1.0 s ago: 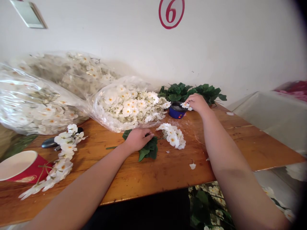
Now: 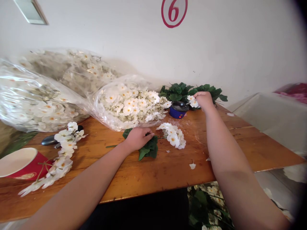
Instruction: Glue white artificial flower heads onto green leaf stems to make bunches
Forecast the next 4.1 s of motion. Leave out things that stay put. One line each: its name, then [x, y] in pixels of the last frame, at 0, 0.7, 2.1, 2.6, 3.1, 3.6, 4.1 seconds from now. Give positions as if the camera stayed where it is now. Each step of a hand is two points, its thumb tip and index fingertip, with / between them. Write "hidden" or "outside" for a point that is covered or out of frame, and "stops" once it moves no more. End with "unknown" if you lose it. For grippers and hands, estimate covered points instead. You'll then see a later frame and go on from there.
white flower sprig: [193, 101] [182, 92] [161, 125] [161, 126] [161, 126] [160, 124] [157, 122]
right hand: [196, 99]/[192, 98] [184, 96]/[182, 89] [166, 129]/[163, 124] [166, 129]/[162, 125] [166, 130]/[161, 125] [160, 130]/[158, 122] [159, 129]/[159, 129]

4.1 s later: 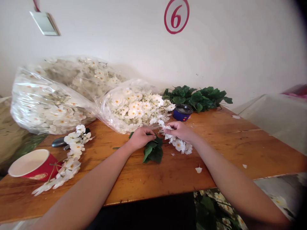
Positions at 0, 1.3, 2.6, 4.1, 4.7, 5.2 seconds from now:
white flower sprig: [162, 125] [163, 128] stops
right hand: [164, 131]/[164, 132] [167, 134]/[166, 135] [163, 137]/[160, 136] [162, 140]/[160, 138] [169, 136]/[166, 137] [171, 135]/[164, 135]

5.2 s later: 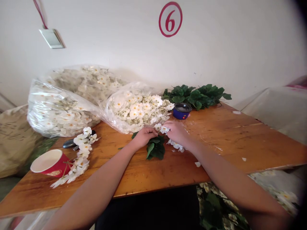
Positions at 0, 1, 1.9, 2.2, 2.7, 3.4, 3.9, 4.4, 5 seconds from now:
white flower sprig: [162, 128] [166, 123] [165, 126] stops
right hand: [171, 132]/[164, 132] [175, 128]/[167, 127] [167, 130]/[166, 130] [166, 129]/[167, 130] [164, 129]/[165, 130] [162, 132]/[165, 132] stops

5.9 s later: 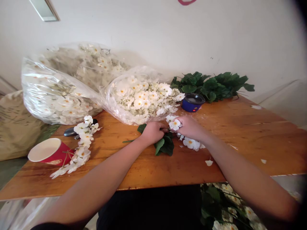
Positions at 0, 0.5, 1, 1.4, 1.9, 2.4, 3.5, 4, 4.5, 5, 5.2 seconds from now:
green leaf stem bunch with white flowers: [166, 140] [166, 140] [166, 141] [166, 140] [166, 139] [165, 134] [161, 122] [164, 129] [163, 128] [163, 134] [158, 129]
white flower sprig: [174, 122] [174, 124] [174, 121] [172, 122] [172, 118] [173, 115] hidden hidden hidden hidden hidden
left hand: [165, 131]/[168, 132] [166, 131]/[169, 131] [167, 130]/[167, 132] [166, 130]/[165, 133] [168, 127]/[167, 130] [161, 127]/[163, 129] [162, 120]/[164, 121] [164, 125]/[166, 127] [152, 108]/[153, 112] [168, 137]/[167, 133] [161, 131]/[160, 127]
right hand: [174, 129]/[175, 130] [178, 130]/[178, 132] [173, 128]/[176, 130] [174, 128]/[176, 130] [173, 126]/[177, 126] [186, 110]/[186, 107] [219, 97]/[216, 96] [212, 98]/[211, 98] [203, 98]/[202, 103] [194, 104]/[194, 107] [193, 106]/[194, 108]

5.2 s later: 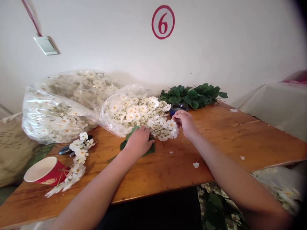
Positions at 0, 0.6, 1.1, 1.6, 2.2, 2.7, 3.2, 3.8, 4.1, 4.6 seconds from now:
green leaf stem bunch with white flowers: [149, 139] [153, 136] [156, 139] [155, 139] [155, 141] [157, 147] [158, 141] [162, 146] stops
left hand: [152, 141]/[151, 137] [153, 131]/[149, 134] [154, 132]/[153, 134] [150, 133]/[151, 132] [149, 134]/[152, 137] [156, 142]/[157, 138] [154, 134]/[154, 138] [160, 143]/[157, 143] [160, 143]/[157, 144] [160, 144]/[157, 146]
right hand: [175, 116]/[176, 117] [180, 113]/[182, 115] [186, 112]/[187, 113] [188, 110]/[190, 111] [183, 112]/[183, 114] [164, 134]/[157, 123] [165, 126]/[160, 123] [164, 124]/[164, 125] [162, 114]/[159, 107] [158, 103]/[155, 93]

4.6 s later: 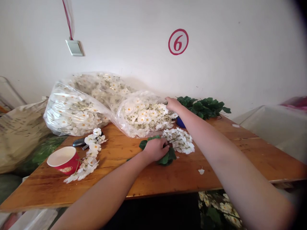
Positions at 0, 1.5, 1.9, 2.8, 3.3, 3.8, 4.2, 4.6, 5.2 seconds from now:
white flower sprig: [164, 107] [165, 129] [162, 132] [160, 135] [164, 134] [189, 106] [184, 109] [183, 110] [185, 108]
left hand: [169, 147]/[165, 149] [164, 138]/[163, 131] [161, 135]/[164, 132] [160, 138]/[163, 138] [161, 138]/[162, 140] [166, 140]/[164, 143] stops
right hand: [168, 110]/[166, 100] [168, 125]/[167, 121] [165, 132]/[164, 124] [166, 136]/[161, 130] [166, 135]/[168, 129] [188, 107]/[193, 103] [184, 109]/[186, 105] [182, 111]/[185, 107] [185, 108]/[188, 105]

